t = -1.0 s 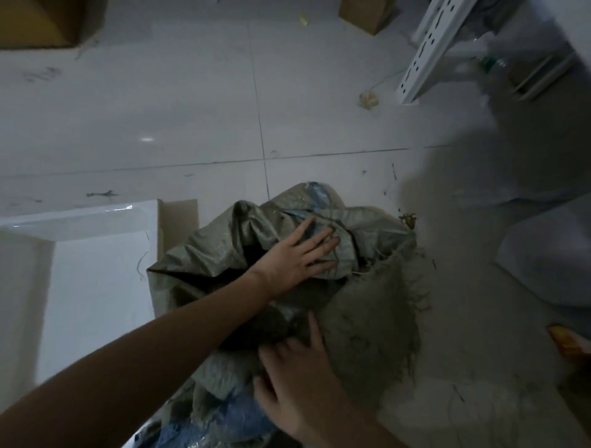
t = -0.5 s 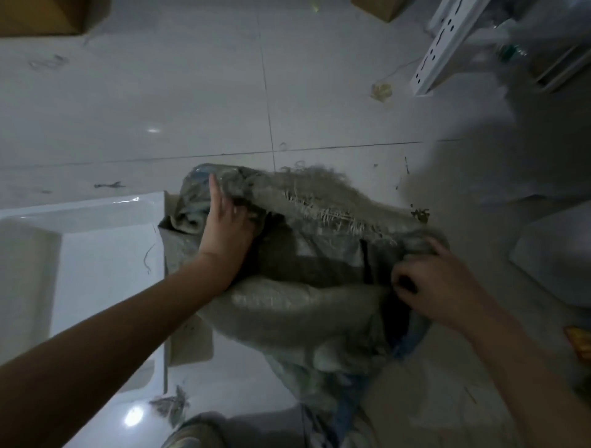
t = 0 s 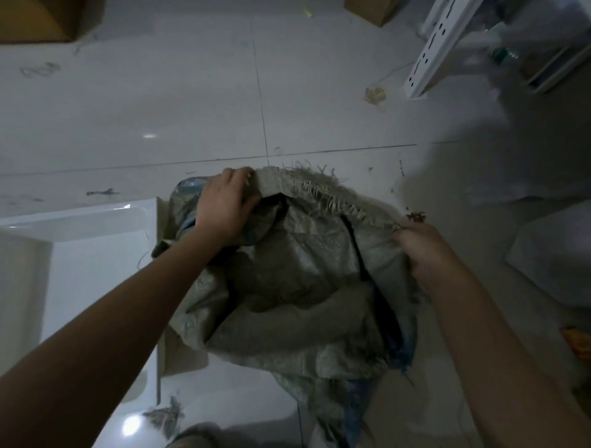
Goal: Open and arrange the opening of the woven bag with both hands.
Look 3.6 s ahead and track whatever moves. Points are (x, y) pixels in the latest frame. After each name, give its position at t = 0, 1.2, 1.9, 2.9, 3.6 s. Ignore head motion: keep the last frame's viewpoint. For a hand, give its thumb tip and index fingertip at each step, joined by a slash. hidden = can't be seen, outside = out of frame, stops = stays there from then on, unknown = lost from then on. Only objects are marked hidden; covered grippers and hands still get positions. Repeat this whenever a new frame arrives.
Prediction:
gray-green woven bag: (295, 282) (301, 286) (309, 254) (319, 265) (306, 264)
left hand: (256, 192)/(246, 167) (260, 245)/(303, 224) (261, 269)/(275, 232) (250, 266)/(264, 222) (254, 237)/(269, 205)
right hand: (387, 238)/(374, 234) (298, 313)/(300, 307) (343, 259)/(345, 184) (345, 273)/(328, 243) (313, 326)/(310, 295)

